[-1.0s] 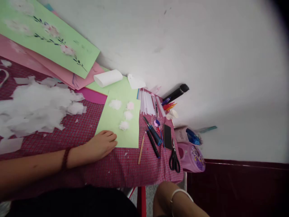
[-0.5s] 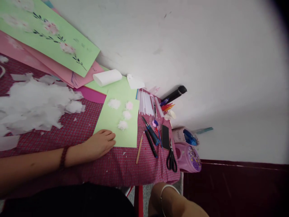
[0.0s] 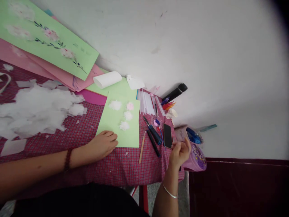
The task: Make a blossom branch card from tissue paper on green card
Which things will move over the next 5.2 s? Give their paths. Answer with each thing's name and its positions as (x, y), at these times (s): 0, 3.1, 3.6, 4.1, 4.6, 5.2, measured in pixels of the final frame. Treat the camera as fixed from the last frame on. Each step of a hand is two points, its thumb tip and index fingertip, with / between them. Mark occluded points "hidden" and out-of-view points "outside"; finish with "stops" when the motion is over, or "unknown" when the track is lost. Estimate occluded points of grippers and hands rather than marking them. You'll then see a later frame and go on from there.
thick black marker pen: (154, 143) (135, 127) (138, 128) (134, 134) (155, 127) (151, 129)
black marker cap: hidden (128, 125) (124, 127) (116, 137) (89, 125) (108, 137)
left hand: (115, 146)/(114, 147) (116, 149)/(113, 145) (115, 135)/(116, 132) (116, 140)/(112, 140) (100, 127)/(87, 130) (114, 137)/(103, 138)
right hand: (179, 143)/(184, 137) (142, 125)/(139, 122) (138, 128)/(135, 127) (128, 134)/(125, 133) (155, 123)/(154, 128) (153, 127)/(150, 127)

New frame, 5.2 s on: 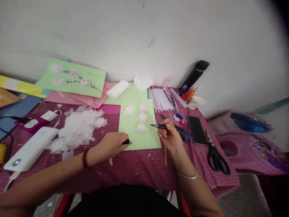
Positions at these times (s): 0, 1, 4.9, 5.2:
thick black marker pen: (163, 127) (151, 136) hidden (197, 117)
black marker cap: (126, 142) (138, 138) hidden hidden
left hand: (131, 141)/(123, 143) (134, 129)/(141, 122) (134, 148)/(135, 143) (132, 145)/(134, 144)
right hand: (166, 124)/(165, 124) (146, 133)/(148, 136) unknown

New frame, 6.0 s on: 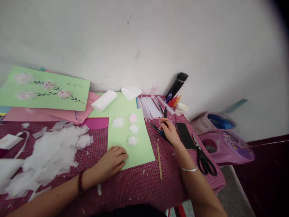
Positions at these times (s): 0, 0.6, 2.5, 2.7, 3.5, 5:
thick black marker pen: (165, 115) (146, 114) stops
thin dark brush pen: (161, 108) (161, 108) (144, 166) (147, 173) hidden (147, 125)
left hand: (124, 161)/(128, 160) (123, 161)/(129, 161) (117, 202)/(108, 209) (121, 209)/(111, 209) (105, 175)/(100, 180) (116, 175)/(117, 176)
right hand: (162, 123)/(159, 119) (153, 113)/(152, 110) (128, 184)/(125, 180) unknown

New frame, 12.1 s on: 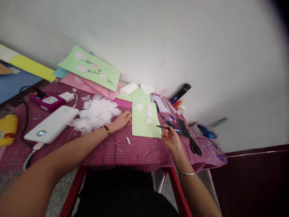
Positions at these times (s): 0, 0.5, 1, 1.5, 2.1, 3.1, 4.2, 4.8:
thin dark brush pen: (167, 128) (171, 127) (166, 113) (163, 114) (162, 114) (165, 122) hidden (160, 122)
left hand: (132, 116)/(132, 118) (134, 122)/(133, 125) (137, 117)/(137, 120) (141, 115)/(140, 117) stops
right hand: (169, 127)/(168, 127) (172, 126)/(171, 126) (168, 112)/(166, 113) (165, 114)/(164, 114) (165, 115)/(163, 114) (167, 125)/(163, 122) (150, 117)/(147, 116) (152, 118)/(149, 117)

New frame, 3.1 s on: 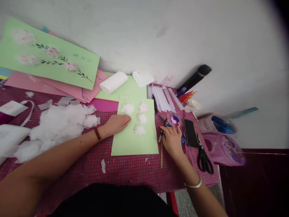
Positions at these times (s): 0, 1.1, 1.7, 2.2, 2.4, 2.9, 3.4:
thin dark brush pen: (163, 130) hidden (153, 133) stops
left hand: (129, 121)/(128, 122) (128, 122)/(128, 123) (128, 122)/(130, 122) (129, 122)/(131, 123) (134, 119)/(136, 120) (134, 119)/(138, 118) (134, 119)/(138, 118)
right hand: (166, 134)/(161, 128) (143, 122)/(139, 120) (146, 122)/(142, 122) stops

